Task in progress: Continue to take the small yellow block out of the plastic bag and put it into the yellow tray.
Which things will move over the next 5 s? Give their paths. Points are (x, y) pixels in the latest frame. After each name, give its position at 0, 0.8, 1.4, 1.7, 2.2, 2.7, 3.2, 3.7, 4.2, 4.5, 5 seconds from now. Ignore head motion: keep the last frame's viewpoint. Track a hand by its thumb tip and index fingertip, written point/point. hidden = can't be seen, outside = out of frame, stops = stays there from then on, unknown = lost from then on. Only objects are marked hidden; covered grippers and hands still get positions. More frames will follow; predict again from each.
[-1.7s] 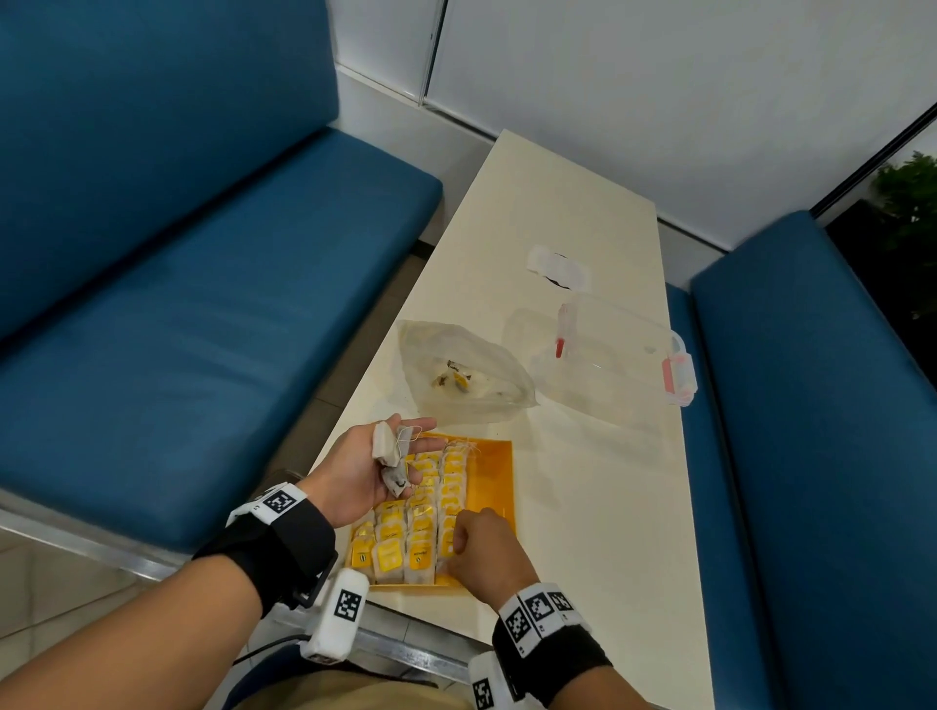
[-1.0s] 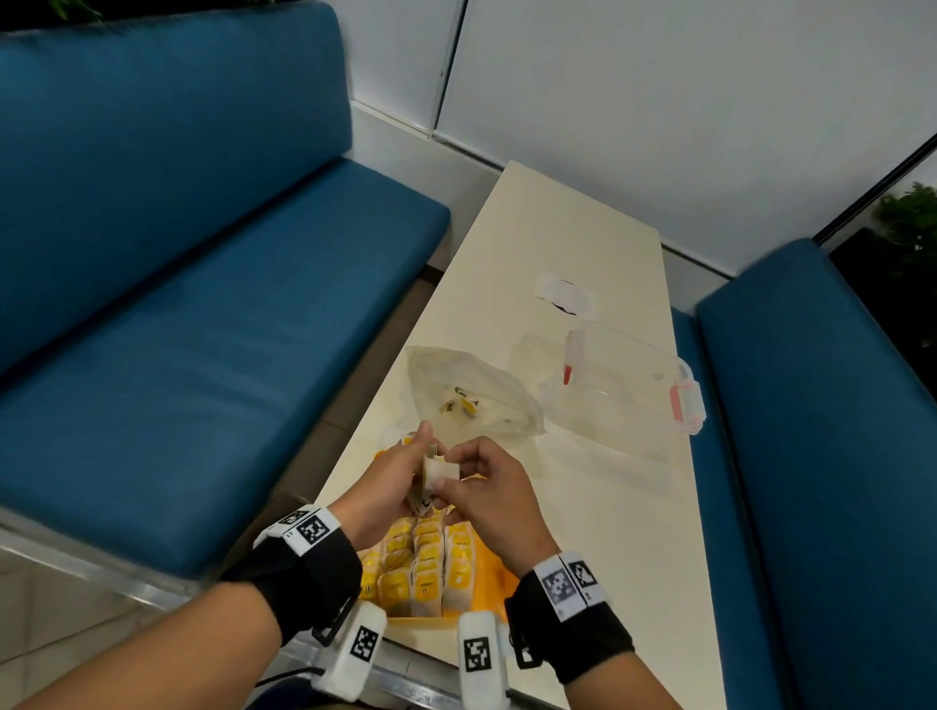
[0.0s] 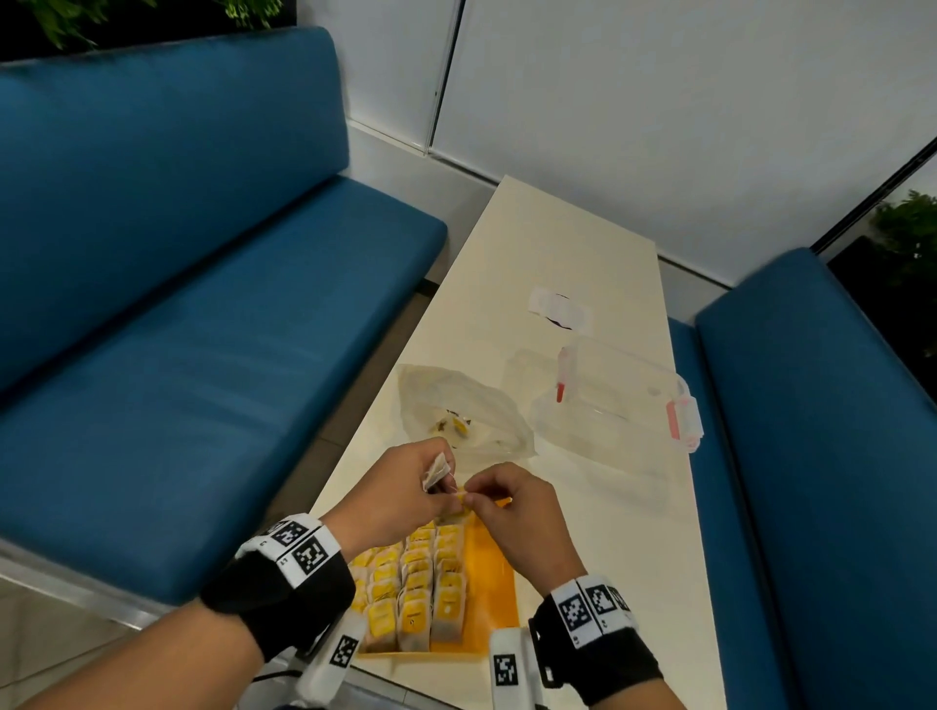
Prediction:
small yellow and white block: (458, 502) (473, 503) (466, 522) (454, 612) (445, 620) (442, 617) (441, 616) (439, 626) stops
small yellow and white block: (436, 470) (413, 461) (412, 468) (398, 479) (396, 480) (397, 481) (401, 482) (440, 505) (455, 509) (482, 523) (476, 515)
left hand: (459, 502)/(452, 482) (445, 471)/(453, 461) (437, 472)/(441, 477) (417, 477)/(421, 488) (416, 480)/(421, 489) (416, 479)/(421, 490) (421, 481)/(426, 490) (450, 529)/(463, 514) (444, 512)/(450, 498) (378, 487)/(379, 464) (374, 490)/(384, 467)
right hand: (467, 496)/(466, 491) (490, 495)/(493, 496) (473, 518)/(479, 520) (464, 615)/(454, 606) (460, 624)/(452, 607) (456, 617)/(468, 567) (454, 611)/(461, 568) (451, 514)/(449, 484) (480, 505)/(476, 504) (505, 509)/(497, 514) (483, 507)/(486, 508)

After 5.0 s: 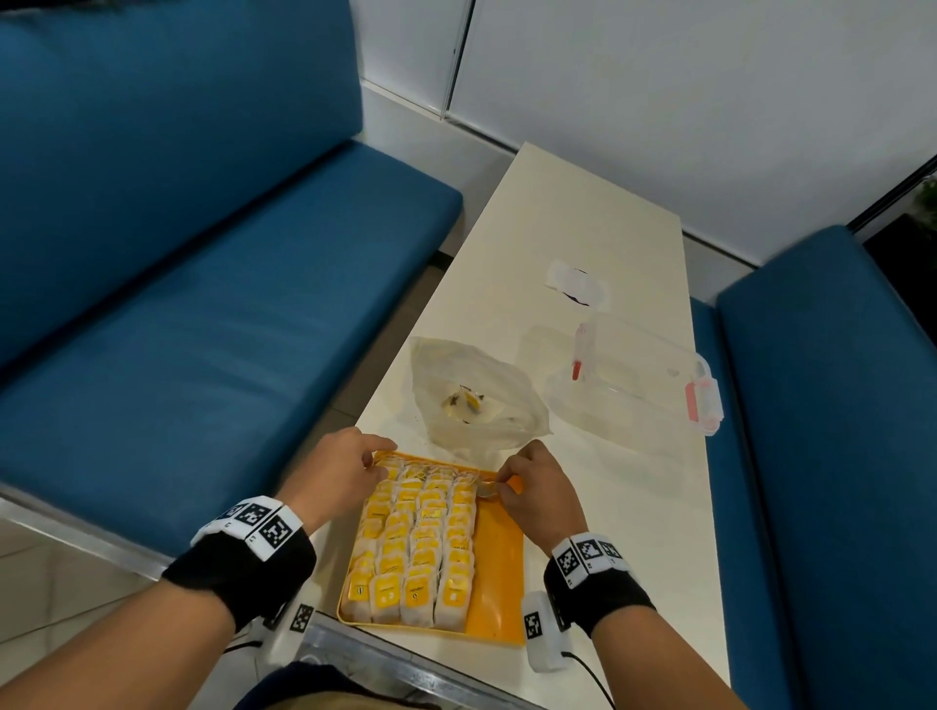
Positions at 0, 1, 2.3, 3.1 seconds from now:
small yellow and white block: hidden (426, 471) (491, 488) (488, 512)
left hand: (386, 462)/(396, 439) (432, 394)/(467, 385) (429, 426)/(436, 420) (389, 453)/(402, 443)
right hand: (494, 483)/(497, 484) (446, 459)/(444, 456) (501, 474)/(490, 476) (502, 499)/(501, 500)

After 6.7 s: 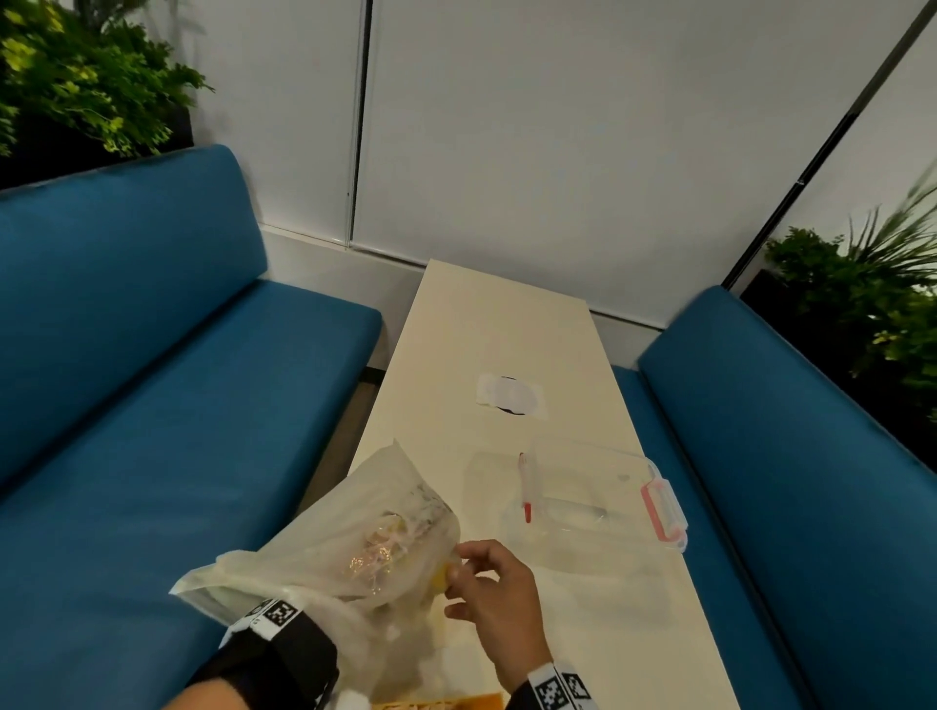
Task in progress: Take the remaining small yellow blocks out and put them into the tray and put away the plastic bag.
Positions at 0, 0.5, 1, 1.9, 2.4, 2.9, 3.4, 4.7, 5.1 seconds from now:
translucent plastic bag: (344, 556) (352, 561) (338, 557) (403, 536) (418, 577) stops
bunch of small yellow and white blocks: hidden hidden hidden (414, 589) (410, 667) (398, 696) (390, 693) (381, 689) (346, 687)
small yellow and white block: hidden hidden hidden hidden hidden hidden (430, 692) (445, 693) outside
right hand: (453, 575)/(452, 559) (467, 567)/(468, 563) (395, 600)/(418, 535) (476, 548)/(481, 555) (488, 590)/(486, 556) (445, 701)/(422, 693) (438, 675)/(450, 669) (467, 665)/(458, 670) outside

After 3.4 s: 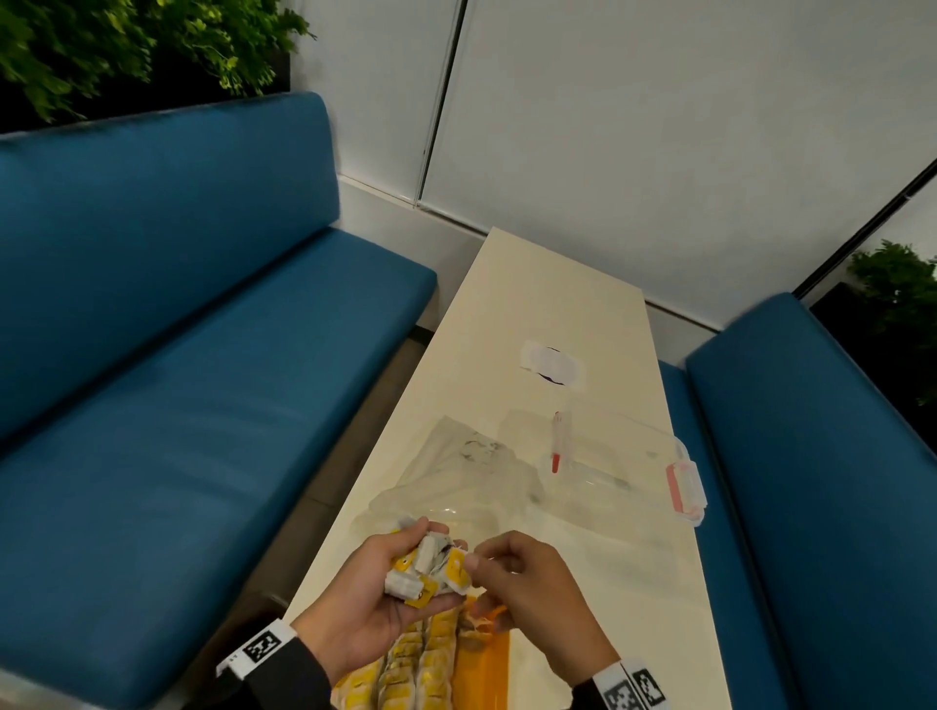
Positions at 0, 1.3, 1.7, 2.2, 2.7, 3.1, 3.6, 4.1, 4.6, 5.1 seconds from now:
bunch of small yellow and white blocks: (422, 569) (414, 566) (385, 559) (390, 568) (390, 570) (398, 575) (417, 579) (412, 560) (396, 556) (393, 557)
small yellow and white block: (457, 569) (471, 568) (476, 620) (474, 682) (469, 633) (467, 626) (471, 641) (471, 641) (471, 641) hidden
small yellow and white block: hidden hidden hidden hidden hidden hidden (444, 575) (463, 570) (472, 584) (475, 700)
left hand: (432, 524)/(452, 537) (417, 528)/(431, 528) (390, 524)/(404, 525) (392, 532)/(407, 533) (391, 536)/(407, 538) (400, 538)/(416, 541) (434, 544)/(447, 548) (430, 530)/(442, 530) (409, 524)/(420, 519) (409, 528)/(420, 525)
right hand: (465, 559)/(474, 559) (491, 555)/(483, 554) (501, 597)/(494, 606) (486, 669)/(475, 665) (482, 609)/(477, 611) (480, 600)/(479, 603) (457, 580)/(458, 576) (469, 574)/(477, 567) (490, 572)/(481, 569) (493, 670)/(476, 680)

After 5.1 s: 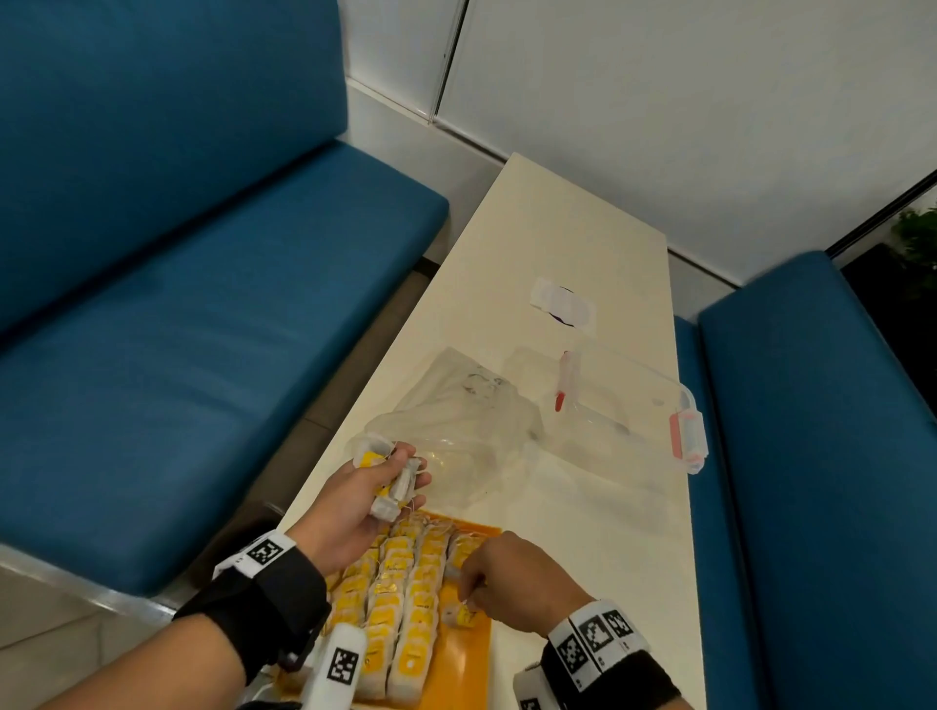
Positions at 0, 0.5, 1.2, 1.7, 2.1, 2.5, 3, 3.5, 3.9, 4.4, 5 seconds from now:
bunch of small yellow and white blocks: (388, 477) (386, 481) (400, 498) (406, 516) (412, 508) (407, 506) (424, 528) (405, 497) (391, 458) (392, 483) (393, 485)
small yellow and white block: (461, 613) (456, 582) (455, 584) (455, 584) (455, 584) (455, 584) (455, 584) (455, 584) (455, 584) hidden hidden
small yellow and white block: hidden hidden hidden hidden hidden (454, 515) (461, 508) (459, 509) (463, 548) (455, 623) (448, 599)
left hand: (406, 451)/(417, 449) (404, 454)/(416, 452) (394, 437)/(435, 465) (407, 455)/(452, 491) (408, 457)/(446, 498) (392, 456)/(434, 488) (437, 489)/(461, 506) (425, 491)/(432, 474) (407, 455)/(413, 436) (410, 478)/(413, 459) (410, 483)/(413, 464)
right hand: (480, 588)/(463, 596) (472, 555)/(463, 554) (464, 500)/(459, 488) (414, 520)/(390, 496) (440, 503)/(433, 501) (487, 498)/(475, 497) (484, 500)/(467, 498) (474, 511)/(460, 505) (475, 538)/(465, 535) (472, 599)/(455, 596) (475, 561)/(465, 578)

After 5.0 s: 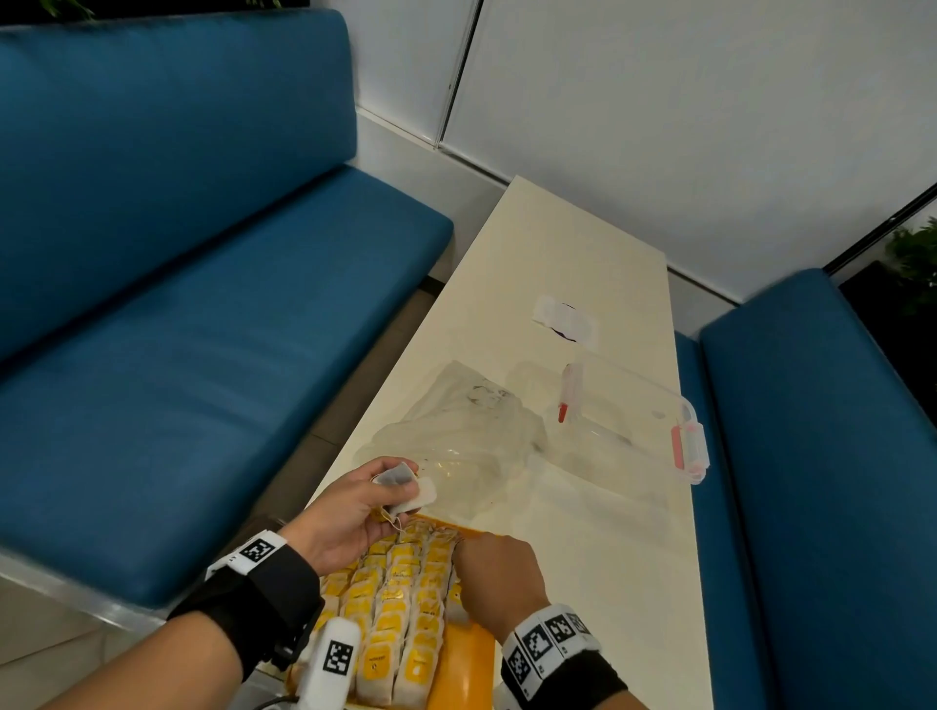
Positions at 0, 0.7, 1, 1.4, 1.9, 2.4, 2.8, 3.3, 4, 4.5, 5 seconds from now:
bunch of small yellow and white blocks: (403, 490) (427, 500) (412, 503) (400, 498) (400, 498) (401, 496) (411, 503) (419, 522) (408, 510) stops
small yellow and white block: hidden (445, 513) (465, 498) (466, 576) (463, 650) (455, 615) (460, 610) (460, 610) (460, 610) hidden hidden
small yellow and white block: hidden hidden hidden hidden hidden hidden hidden (432, 499) (481, 530) (465, 644) (459, 644)
left hand: (419, 489)/(422, 471) (448, 495)/(459, 486) (436, 492)/(444, 483) (422, 484)/(429, 476) (422, 485)/(429, 477) (421, 486)/(428, 478) (409, 457)/(441, 480) (427, 469)/(453, 492) (428, 479)/(438, 485) stops
right hand: (481, 568)/(472, 584) (463, 516)/(456, 510) (482, 502)/(474, 497) (482, 565)/(479, 563) (478, 616)/(465, 623) (475, 574)/(464, 575) (465, 509)/(450, 498) (430, 508)/(427, 507) (495, 518)/(486, 520) (484, 617)/(465, 621) (481, 607)/(465, 610)

